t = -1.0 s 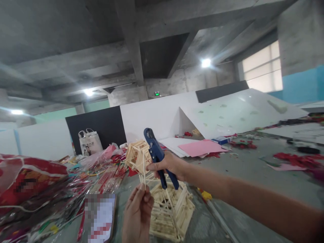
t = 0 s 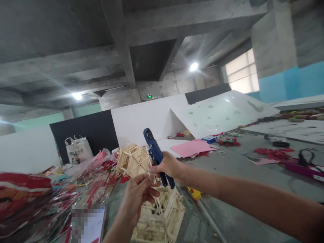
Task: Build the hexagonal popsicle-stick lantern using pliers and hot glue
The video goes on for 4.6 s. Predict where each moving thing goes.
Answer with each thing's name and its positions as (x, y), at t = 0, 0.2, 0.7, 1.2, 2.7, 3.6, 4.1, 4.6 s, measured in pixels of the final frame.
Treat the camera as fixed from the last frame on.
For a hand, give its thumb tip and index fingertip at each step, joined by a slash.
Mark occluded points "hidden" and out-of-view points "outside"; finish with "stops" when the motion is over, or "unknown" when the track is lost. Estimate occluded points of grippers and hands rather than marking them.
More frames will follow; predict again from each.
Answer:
blue cutting pliers: (156, 155) (157, 155) (158, 154) (159, 155) (168, 144) (165, 156) (160, 155) hidden
bunch of thin wooden sticks: (151, 171) (151, 170) (152, 166) (153, 167) (146, 164) (147, 149) (148, 152) (142, 154)
left hand: (156, 175)/(156, 179) (155, 174)/(156, 178) (156, 174)/(156, 178) (157, 174)/(156, 179) (148, 171)/(147, 174) (144, 151)/(146, 152) (143, 156)/(145, 156) (142, 160)/(145, 158)
right hand: (146, 172)/(153, 166) (146, 171)/(154, 165) (148, 171)/(154, 165) (149, 172)/(154, 166) (160, 153)/(163, 154) (161, 163)/(164, 164) (157, 163)/(159, 163) unknown

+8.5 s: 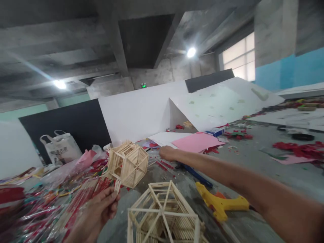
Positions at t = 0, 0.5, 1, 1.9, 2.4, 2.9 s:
bunch of thin wooden sticks: (117, 187) (112, 191) (111, 185) (52, 232) outside outside
short wooden stick: hidden hidden hidden hidden (125, 153) outside
left hand: (121, 195)/(117, 194) (118, 195)/(117, 194) (115, 185)/(113, 189) (49, 242)/outside unknown

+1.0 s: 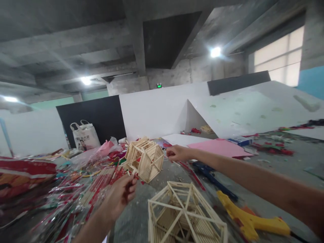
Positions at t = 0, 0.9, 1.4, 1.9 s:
bunch of thin wooden sticks: (133, 175) (89, 204) (108, 233) outside
short wooden stick: hidden hidden (148, 148) outside
left hand: (136, 176)/(134, 180) (88, 212)/(83, 214) unknown
right hand: (170, 160)/(168, 160) (162, 153)/(165, 153) (151, 150)/(154, 150) unknown

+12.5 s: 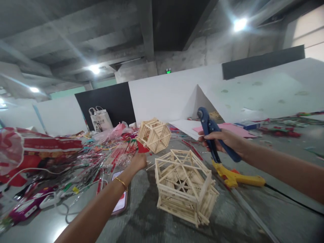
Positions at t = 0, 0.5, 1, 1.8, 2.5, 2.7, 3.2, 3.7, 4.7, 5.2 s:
blue cutting pliers: hidden hidden (204, 127) (178, 136) (176, 140) (176, 140) (176, 142) (177, 139) (180, 135) (174, 143)
bunch of thin wooden sticks: hidden hidden (149, 134) (161, 136) (166, 144) (168, 146) (170, 149) (172, 151) (168, 151) (167, 163)

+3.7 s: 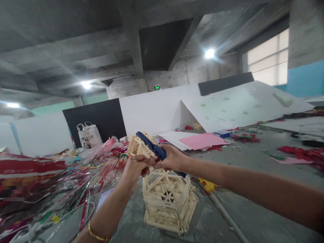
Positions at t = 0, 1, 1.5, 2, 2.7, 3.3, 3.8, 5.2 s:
blue cutting pliers: (157, 151) (159, 148) (154, 154) (142, 154) (138, 153) (142, 149) (150, 130) (160, 148)
bunch of thin wooden sticks: (154, 161) (150, 162) (148, 172) (141, 163) hidden hidden (129, 143) hidden
left hand: (156, 158)/(152, 166) (153, 161)/(151, 174) (154, 170)/(156, 169) (143, 165)/(146, 167) (141, 169)/(144, 165) (143, 162)/(144, 162) (133, 145)/(133, 146) unknown
right hand: (155, 168)/(156, 158) (153, 169)/(158, 159) (156, 172)/(159, 164) (147, 163)/(147, 159) (148, 163)/(144, 160) (148, 160)/(146, 156) (144, 138)/(149, 135) (163, 156)/(163, 154)

